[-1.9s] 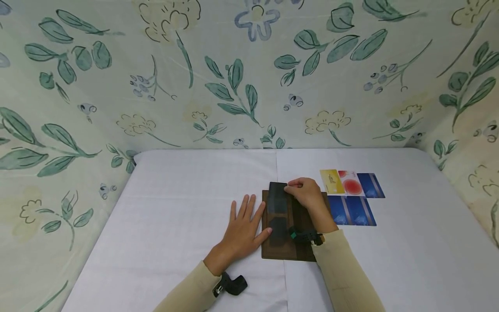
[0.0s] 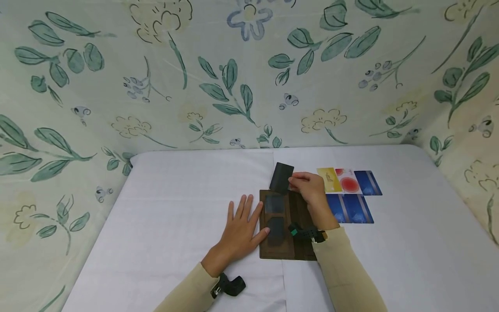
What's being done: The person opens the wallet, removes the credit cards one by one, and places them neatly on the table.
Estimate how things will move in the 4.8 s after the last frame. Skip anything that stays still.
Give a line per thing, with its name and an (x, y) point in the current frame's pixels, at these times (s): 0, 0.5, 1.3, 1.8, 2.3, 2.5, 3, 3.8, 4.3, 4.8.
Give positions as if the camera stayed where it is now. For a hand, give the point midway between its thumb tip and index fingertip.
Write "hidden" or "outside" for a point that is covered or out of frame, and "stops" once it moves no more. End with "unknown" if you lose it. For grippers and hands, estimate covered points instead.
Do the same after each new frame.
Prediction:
black card: (281, 178) (301, 172) (306, 176) stops
right hand: (295, 177) (315, 170) (320, 171) (319, 173) (319, 174) (319, 174) (318, 173) (293, 174) (288, 179) (288, 193)

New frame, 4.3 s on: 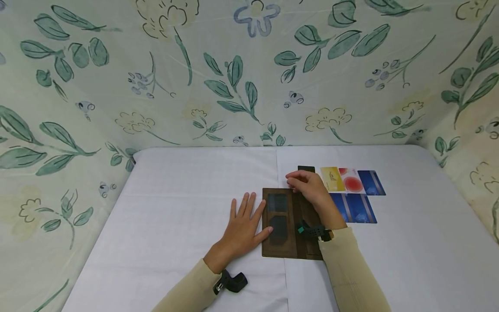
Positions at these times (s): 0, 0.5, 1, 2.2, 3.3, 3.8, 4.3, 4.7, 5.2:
right hand: (291, 178) (291, 192) (291, 192) (289, 193) (289, 191) (286, 192) stops

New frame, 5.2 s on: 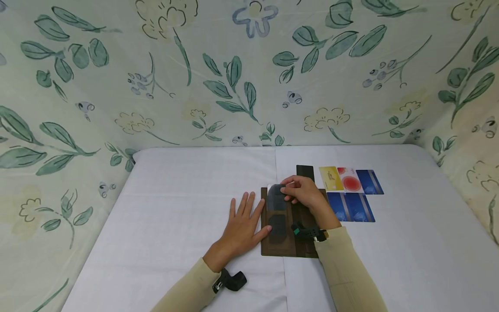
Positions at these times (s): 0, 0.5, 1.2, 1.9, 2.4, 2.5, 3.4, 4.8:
black card: (277, 198) (277, 199) (277, 195) (278, 191) (277, 188) (278, 186) (276, 184) (289, 175)
right hand: (285, 188) (286, 189) (286, 187) (288, 184) (289, 186) (290, 184) (288, 186) (301, 172)

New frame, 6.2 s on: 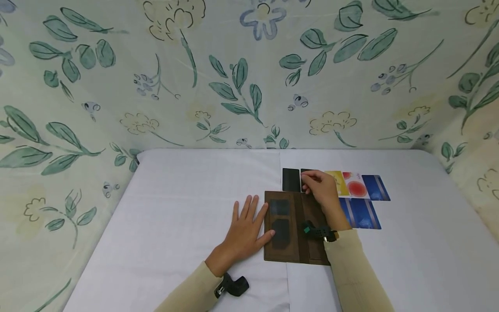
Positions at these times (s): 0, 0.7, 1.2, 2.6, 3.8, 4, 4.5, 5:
right hand: (306, 176) (294, 196) (294, 200) (291, 199) (291, 199) stops

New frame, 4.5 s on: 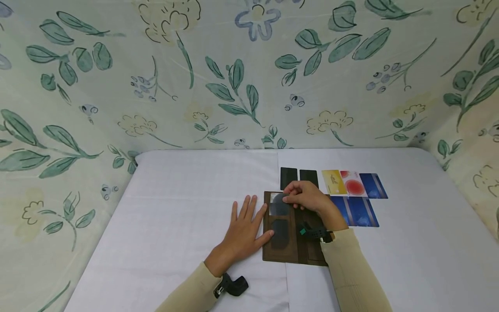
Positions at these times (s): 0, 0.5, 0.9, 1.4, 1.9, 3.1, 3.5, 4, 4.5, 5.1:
black card: (279, 206) (279, 205) (279, 204) (279, 202) (279, 201) (281, 198) (281, 196) stops

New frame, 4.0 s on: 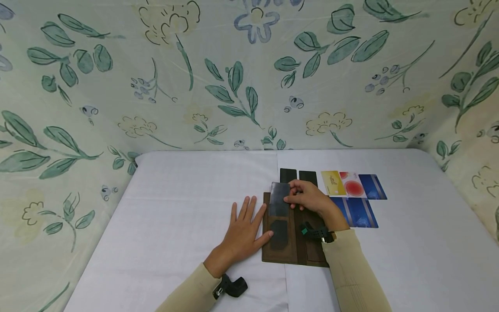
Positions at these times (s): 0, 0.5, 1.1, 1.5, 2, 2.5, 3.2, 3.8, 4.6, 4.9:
black card: (280, 197) (280, 195) (279, 194) (279, 194) (279, 194) (279, 192) (279, 189) (278, 185) (270, 177) (269, 179)
right hand: (289, 195) (289, 193) (289, 195) (289, 193) (290, 195) (290, 192) (290, 192) (289, 187) (282, 178) (282, 181)

